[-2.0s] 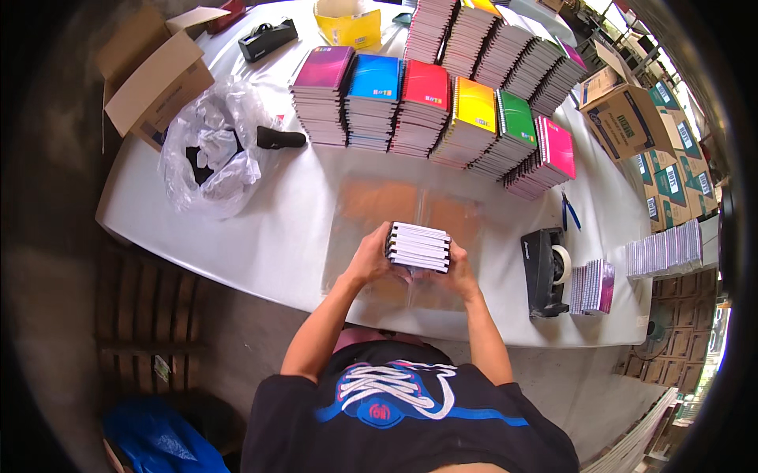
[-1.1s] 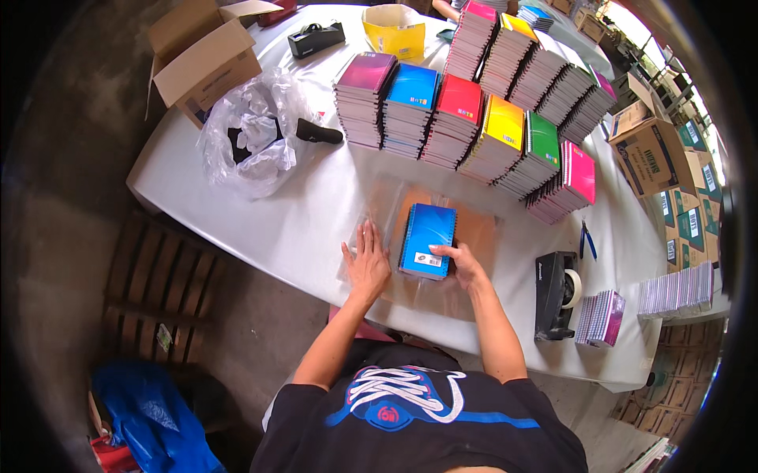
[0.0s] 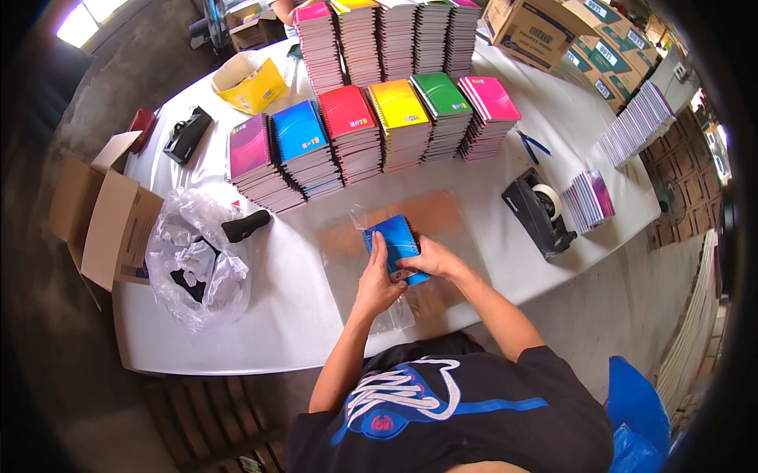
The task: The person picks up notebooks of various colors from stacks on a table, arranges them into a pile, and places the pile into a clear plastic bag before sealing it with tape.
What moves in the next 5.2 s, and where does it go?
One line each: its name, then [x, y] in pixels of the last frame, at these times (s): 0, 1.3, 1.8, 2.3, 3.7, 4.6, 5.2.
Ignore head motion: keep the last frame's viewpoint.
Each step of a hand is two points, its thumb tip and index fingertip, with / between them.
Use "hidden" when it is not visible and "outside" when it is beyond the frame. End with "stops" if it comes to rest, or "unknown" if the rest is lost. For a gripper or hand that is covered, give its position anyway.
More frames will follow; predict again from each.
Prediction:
left hand: [404, 284]/[374, 229] [403, 279]/[393, 251] [402, 278]/[391, 249] [403, 277]/[393, 250] [406, 273]/[407, 245] [422, 280]/[396, 240] [397, 272]/[385, 240]
right hand: [398, 264]/[403, 240] [427, 255]/[445, 232] [446, 249]/[457, 234] [462, 248]/[466, 239] [405, 183]/[389, 146] [405, 264]/[378, 251] [499, 219]/[503, 187]

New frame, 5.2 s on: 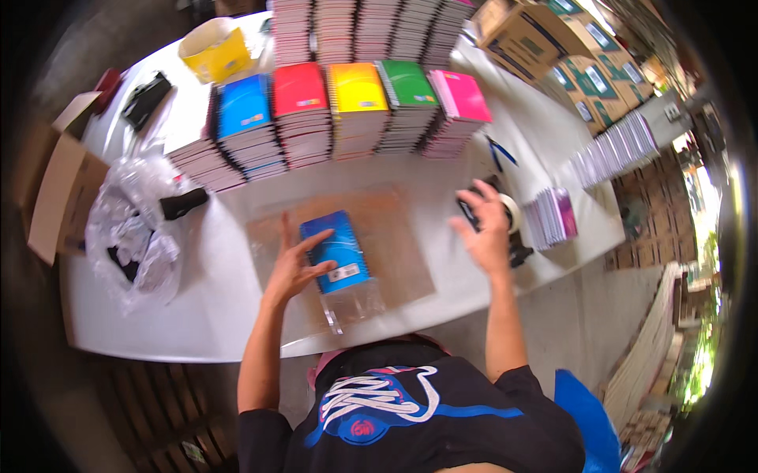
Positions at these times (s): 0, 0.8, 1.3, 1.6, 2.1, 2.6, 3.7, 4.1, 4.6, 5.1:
bundle of spiral notebooks with blue cover: [334, 251] [330, 251] [339, 252] [348, 248] [316, 268] [319, 273] [316, 265] [316, 265] [310, 265] [309, 262]
clear plastic wrapping sheet: [339, 265] [333, 263] [343, 266] [352, 263] [318, 274] [319, 280] [316, 272] stops
left hand: [334, 267]/[326, 231] [328, 268]/[319, 228] [339, 267]/[329, 225] [345, 263]/[313, 214] [344, 314]/[271, 263] [322, 321]/[292, 272] [295, 319]/[316, 275] [281, 210]/[294, 198] [304, 310]/[307, 258] [284, 309]/[308, 259]
right hand: [454, 225]/[463, 192] [526, 269]/[525, 270] [325, 256]/[316, 202] [351, 248]/[363, 201] [316, 298]/[337, 229] [331, 305]/[359, 232] [344, 289]/[318, 269] [344, 289]/[318, 271] [388, 286]/[385, 244] [525, 252]/[521, 256]

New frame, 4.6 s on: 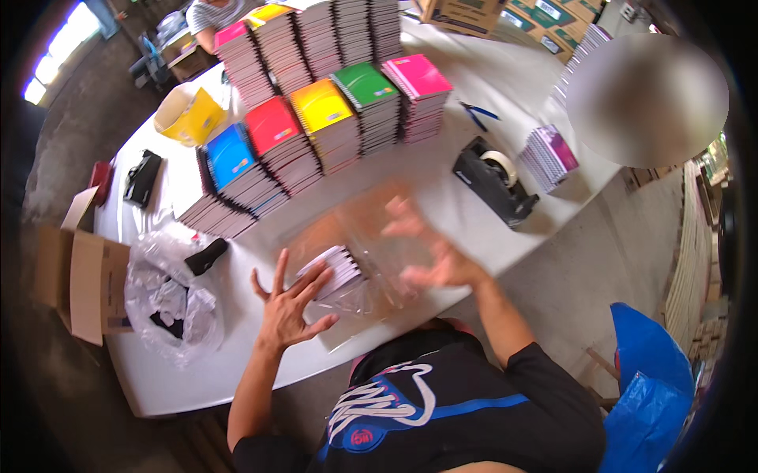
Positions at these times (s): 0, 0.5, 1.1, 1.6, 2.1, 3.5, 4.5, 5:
left hand: [339, 316]/[328, 269] [322, 321]/[329, 270] [324, 329]/[341, 278] [329, 332]/[351, 282] [339, 275]/[323, 259] [344, 291]/[321, 254] [331, 294]/[335, 284] [340, 293]/[320, 275]
right hand: [406, 271]/[389, 234] [533, 199]/[531, 205] [412, 252]/[385, 196] [344, 264]/[318, 203] [359, 280]/[350, 268] [345, 268]/[338, 265] [547, 220]/[546, 232] [425, 255]/[417, 265]

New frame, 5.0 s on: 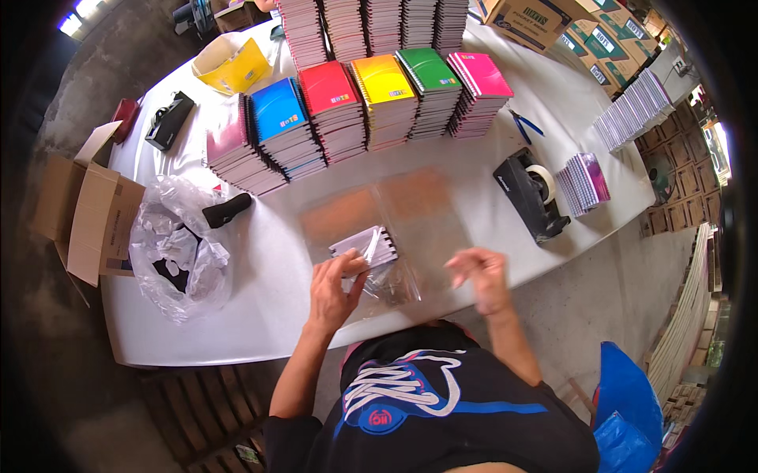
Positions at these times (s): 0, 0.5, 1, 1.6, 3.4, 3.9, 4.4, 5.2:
bundle of spiral notebooks with blue cover: [365, 253] [372, 255] [384, 244] [369, 265] [362, 266] [360, 267] [362, 264] [361, 252]
clear plastic wrapping sheet: [374, 264] [371, 262] [388, 251] [374, 270] [371, 273] [364, 274] [368, 272] [361, 261]
left hand: [364, 273]/[351, 251] [368, 280]/[368, 260] [382, 260]/[360, 204] [366, 299]/[347, 259] [354, 307]/[365, 271] [340, 315]/[337, 283] [353, 310]/[369, 268] [334, 311]/[371, 268]
right hand: [459, 250]/[449, 259] [376, 266]/[377, 286] [354, 330]/[351, 315] [377, 282]/[383, 236] [400, 305]/[368, 290] [418, 295]/[380, 275] [410, 287]/[388, 288] [557, 202]/[561, 200]

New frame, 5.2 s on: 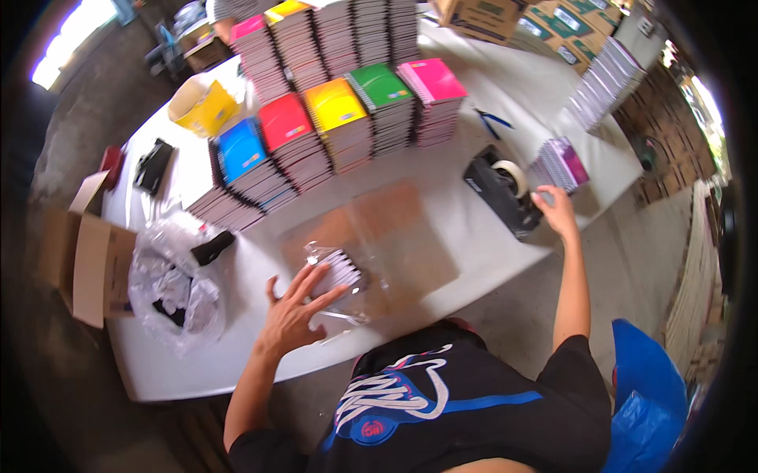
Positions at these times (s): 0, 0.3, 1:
right hand: [531, 195]/[536, 191] [529, 209]/[530, 217] [457, 229]/[442, 198]

